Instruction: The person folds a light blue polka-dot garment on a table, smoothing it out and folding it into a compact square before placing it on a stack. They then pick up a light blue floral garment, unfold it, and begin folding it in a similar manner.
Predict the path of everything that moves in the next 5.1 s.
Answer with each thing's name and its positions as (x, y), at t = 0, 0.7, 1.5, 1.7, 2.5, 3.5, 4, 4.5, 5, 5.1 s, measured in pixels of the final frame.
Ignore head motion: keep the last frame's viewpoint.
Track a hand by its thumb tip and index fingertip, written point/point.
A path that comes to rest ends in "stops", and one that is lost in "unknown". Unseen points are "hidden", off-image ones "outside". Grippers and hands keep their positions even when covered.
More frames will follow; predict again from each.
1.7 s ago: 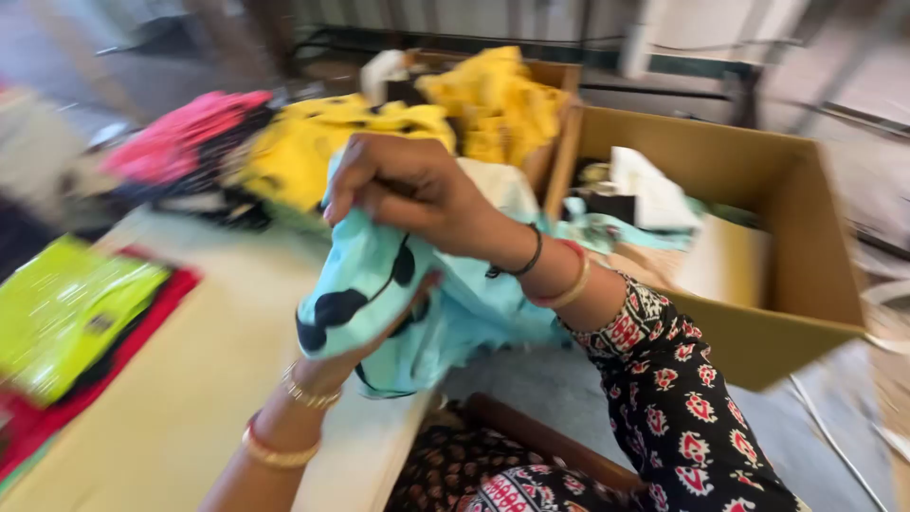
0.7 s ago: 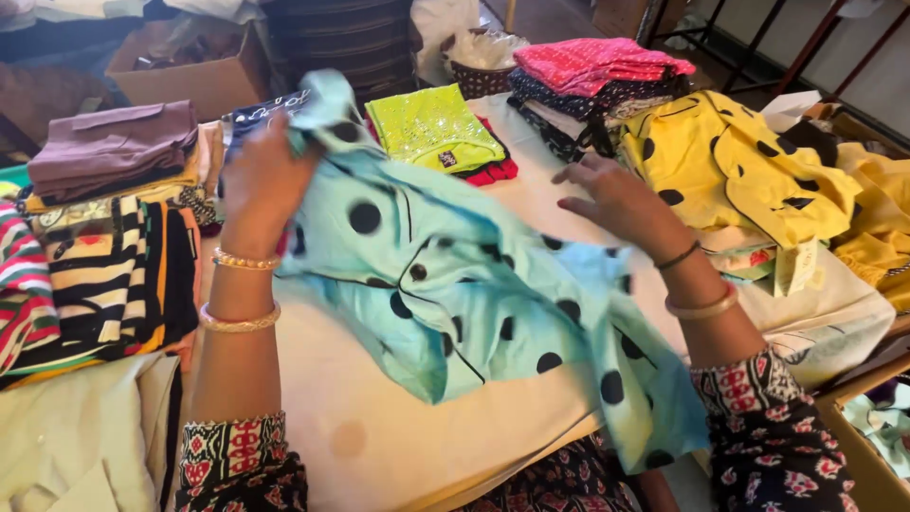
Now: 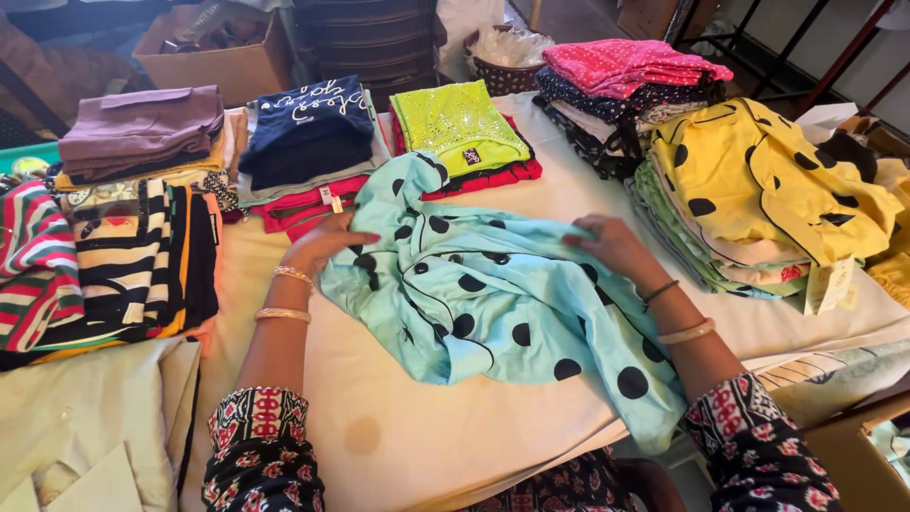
light blue polka-dot shirt: (491, 292) (561, 318) outside outside (447, 233) (452, 252) stops
left hand: (379, 242)/(376, 220) (432, 297)/(437, 271) outside outside (289, 415)/(296, 393) (267, 284)/(267, 259) (273, 280)/(276, 260) (257, 272)/(257, 261) (365, 302)/(359, 257) (363, 302)/(356, 257)
right hand: (565, 242)/(571, 232) (755, 315)/(733, 306) unknown

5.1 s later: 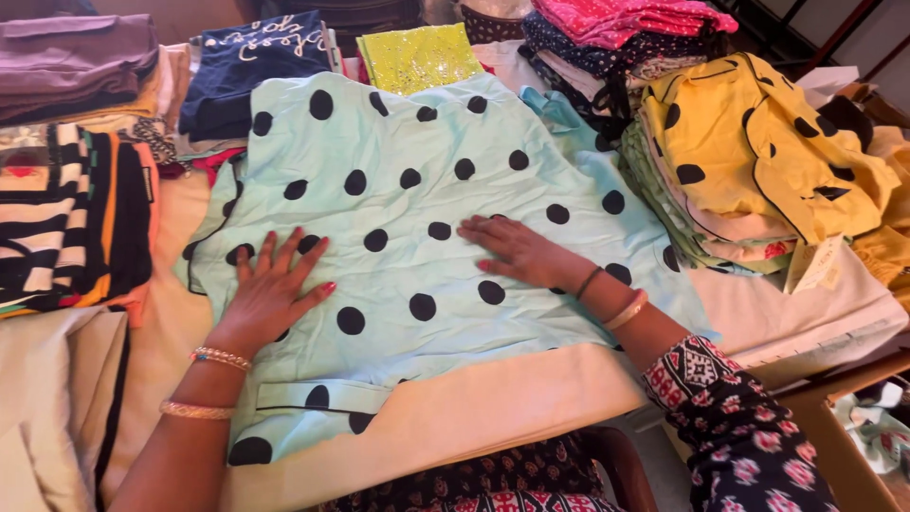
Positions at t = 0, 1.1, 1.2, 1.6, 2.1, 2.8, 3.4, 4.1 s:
light blue polka-dot shirt: (429, 239) (425, 239) (421, 240) (421, 251) (430, 246) (426, 210) (421, 198) (424, 206)
left hand: (330, 292)/(324, 241) (275, 254)/(245, 219) (272, 254)/(244, 220) (269, 382)/(261, 331) (287, 414)/(271, 399) (227, 237)/(204, 221) (284, 260)/(264, 229) (275, 253)/(262, 233)
right hand: (488, 255)/(471, 221) (600, 258)/(589, 222) (624, 270)/(611, 235) (664, 332)/(657, 298) (694, 335)/(674, 315) (637, 194)/(624, 182) (447, 271)/(437, 251) (438, 273)/(431, 250)

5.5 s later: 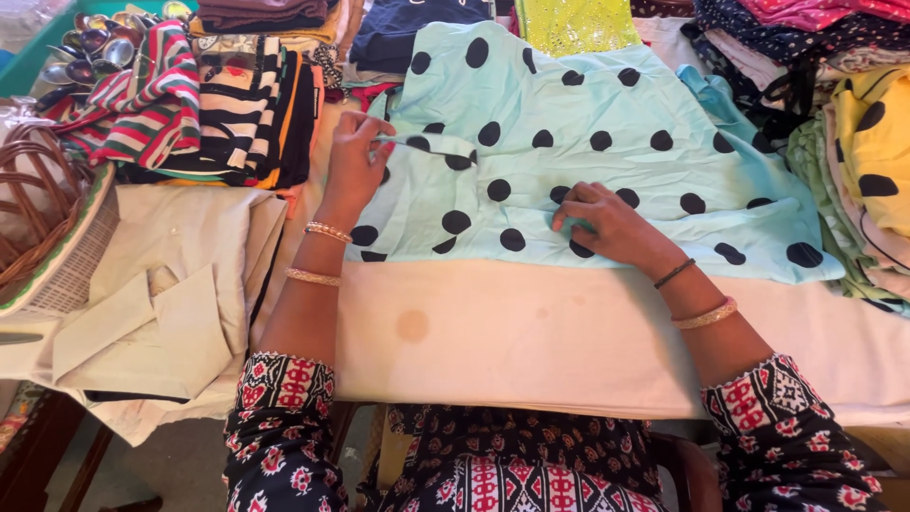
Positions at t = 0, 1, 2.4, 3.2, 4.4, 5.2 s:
light blue polka-dot shirt: (569, 164) (572, 161) (547, 162) (551, 156) (550, 161) (554, 152)
left hand: (387, 143)/(387, 126) (374, 148)/(389, 143) (474, 218)/(484, 184) (497, 257)/(526, 229) (398, 177)/(391, 157) (402, 138)/(418, 125)
right hand: (576, 234)/(558, 225) (576, 210)/(561, 205) (713, 215)/(709, 197) (635, 229)/(655, 225) (683, 186)/(702, 184) (653, 181)/(659, 177)

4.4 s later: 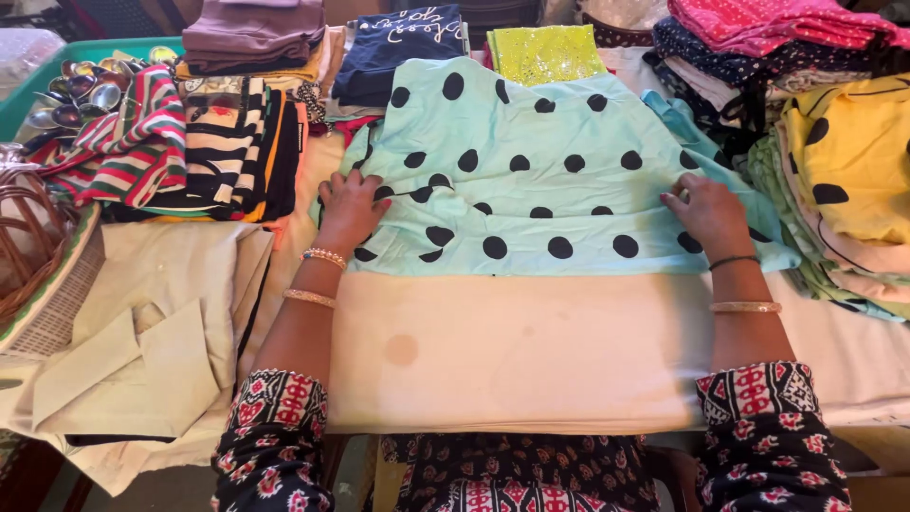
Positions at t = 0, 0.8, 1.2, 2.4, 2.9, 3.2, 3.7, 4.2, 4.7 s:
light blue polka-dot shirt: (533, 182) (534, 174) (531, 163) (543, 165) (548, 164) (550, 167) (529, 188) (522, 180) (524, 179)
left hand: (388, 204)/(380, 185) (391, 166)/(406, 154) (397, 173)/(399, 152) (361, 205)/(369, 193) (363, 210)/(369, 192) (362, 193)/(366, 189) (394, 227)/(390, 214) (388, 129)/(365, 114) (404, 114)/(394, 116)
right hand: (660, 201)/(677, 198) (631, 197)/(637, 193) (470, 214)/(475, 186) (430, 218)/(430, 214) (491, 218)/(473, 209) (498, 212)/(489, 205) (547, 181)/(553, 173) (669, 113)/(680, 95) (693, 72)/(691, 74)

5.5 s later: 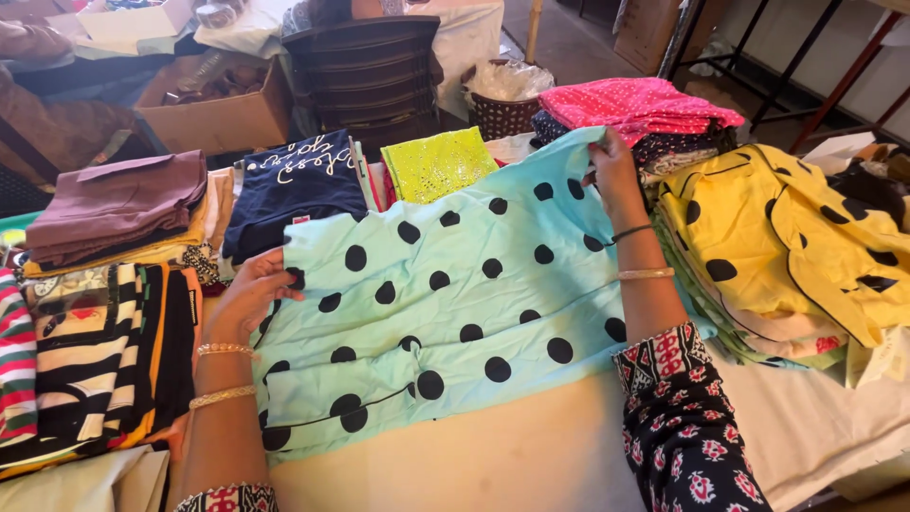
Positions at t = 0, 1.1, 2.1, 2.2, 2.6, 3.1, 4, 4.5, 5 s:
light blue polka-dot shirt: (455, 306) (454, 332) (461, 329) (458, 328) (443, 329) (449, 330) (465, 332) (460, 330) (454, 328)
left hand: (296, 274)/(307, 255) (343, 289)/(348, 277) (348, 310)/(333, 291) (350, 322)/(338, 291) (330, 335)/(322, 313) (294, 303)/(267, 279) (326, 313)/(326, 281) (317, 304)/(311, 282) (293, 301)/(288, 290)
right hand: (590, 142)/(585, 137) (595, 251)/(584, 223) (599, 252)/(590, 222) (595, 249)/(586, 217) (577, 234)/(570, 199) (578, 253)/(567, 221) (570, 260)/(560, 232) (593, 265)/(588, 246) (604, 261)/(595, 241)

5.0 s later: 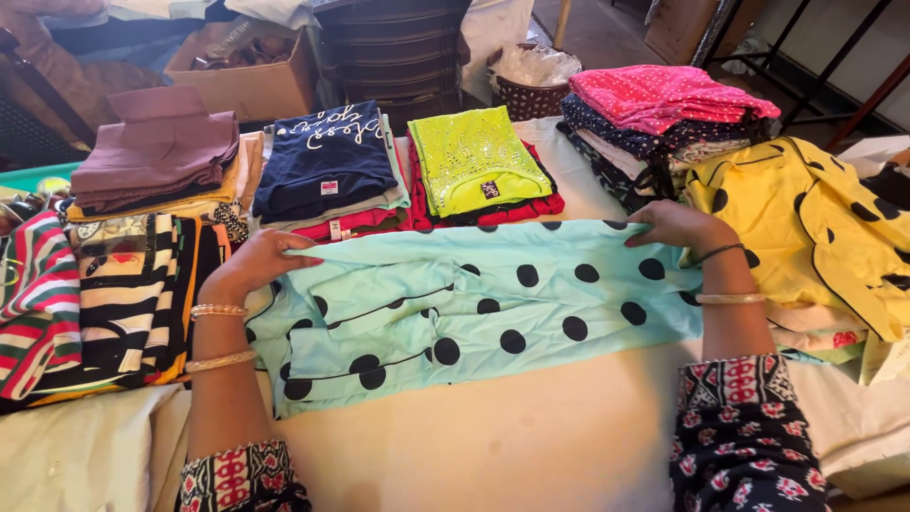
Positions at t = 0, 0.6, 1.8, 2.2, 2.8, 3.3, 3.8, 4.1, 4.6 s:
light blue polka-dot shirt: (476, 306) (466, 295) (475, 303) (475, 303) (476, 301) (484, 358) (485, 383) (489, 350) (491, 343)
left hand: (320, 268)/(315, 258) (294, 261)/(270, 274) (314, 244)/(296, 244) (356, 385)/(358, 354) (317, 367)/(323, 345) (279, 449)/(292, 412) (374, 405)/(353, 385) (341, 271)/(337, 264) (306, 288)/(294, 289)
right hand: (630, 250)/(621, 230) (607, 221)/(611, 211) (598, 224)/(606, 212) (659, 348)/(655, 320) (704, 298)/(689, 288) (754, 348)/(732, 335) (700, 296)/(702, 292) (646, 256)/(640, 237) (657, 237)/(666, 233)

